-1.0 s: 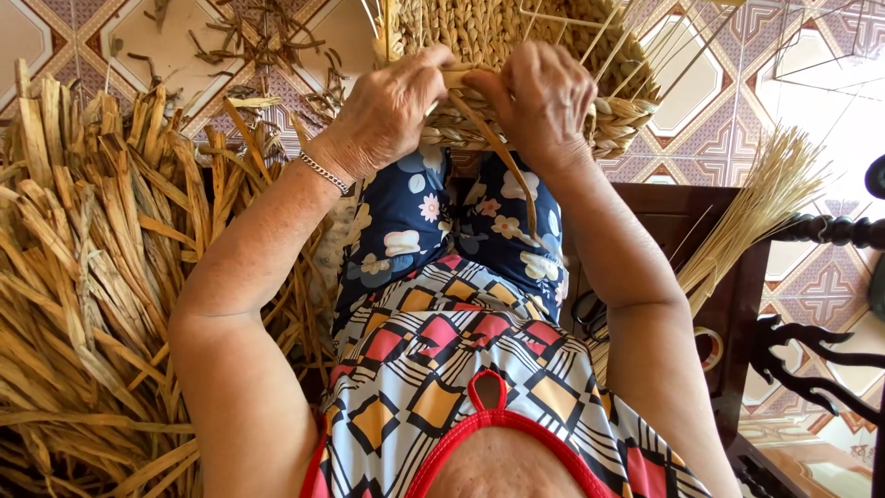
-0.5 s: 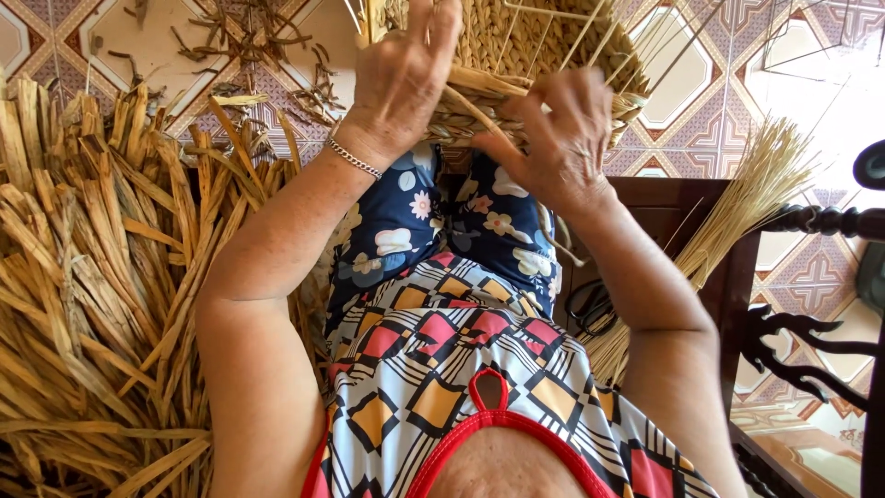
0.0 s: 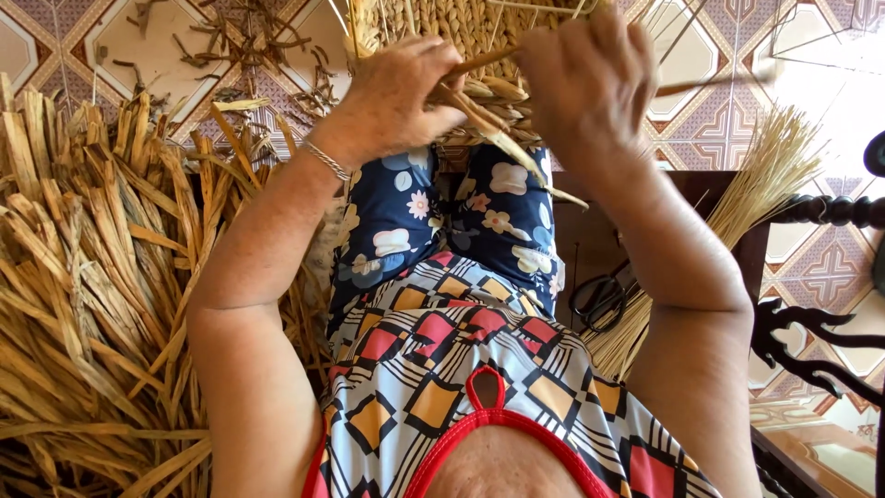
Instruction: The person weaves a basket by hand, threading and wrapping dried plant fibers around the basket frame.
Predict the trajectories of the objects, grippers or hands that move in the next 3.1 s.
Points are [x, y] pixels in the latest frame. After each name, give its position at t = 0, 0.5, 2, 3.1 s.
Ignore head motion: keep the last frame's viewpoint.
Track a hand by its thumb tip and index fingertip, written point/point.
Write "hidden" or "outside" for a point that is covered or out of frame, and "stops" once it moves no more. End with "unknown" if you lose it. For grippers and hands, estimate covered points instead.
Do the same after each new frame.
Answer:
brown dried fiber strand: [509, 54] [502, 67] [521, 82] [521, 82]
pale dried fiber strand: [505, 142] [507, 132] [486, 111] [486, 111]
left hand: [461, 109]/[446, 86] [446, 63]/[438, 66] unknown
right hand: [516, 48]/[531, 57] [493, 66]/[531, 63] [645, 64]/[661, 59] [259, 118]/[232, 95]

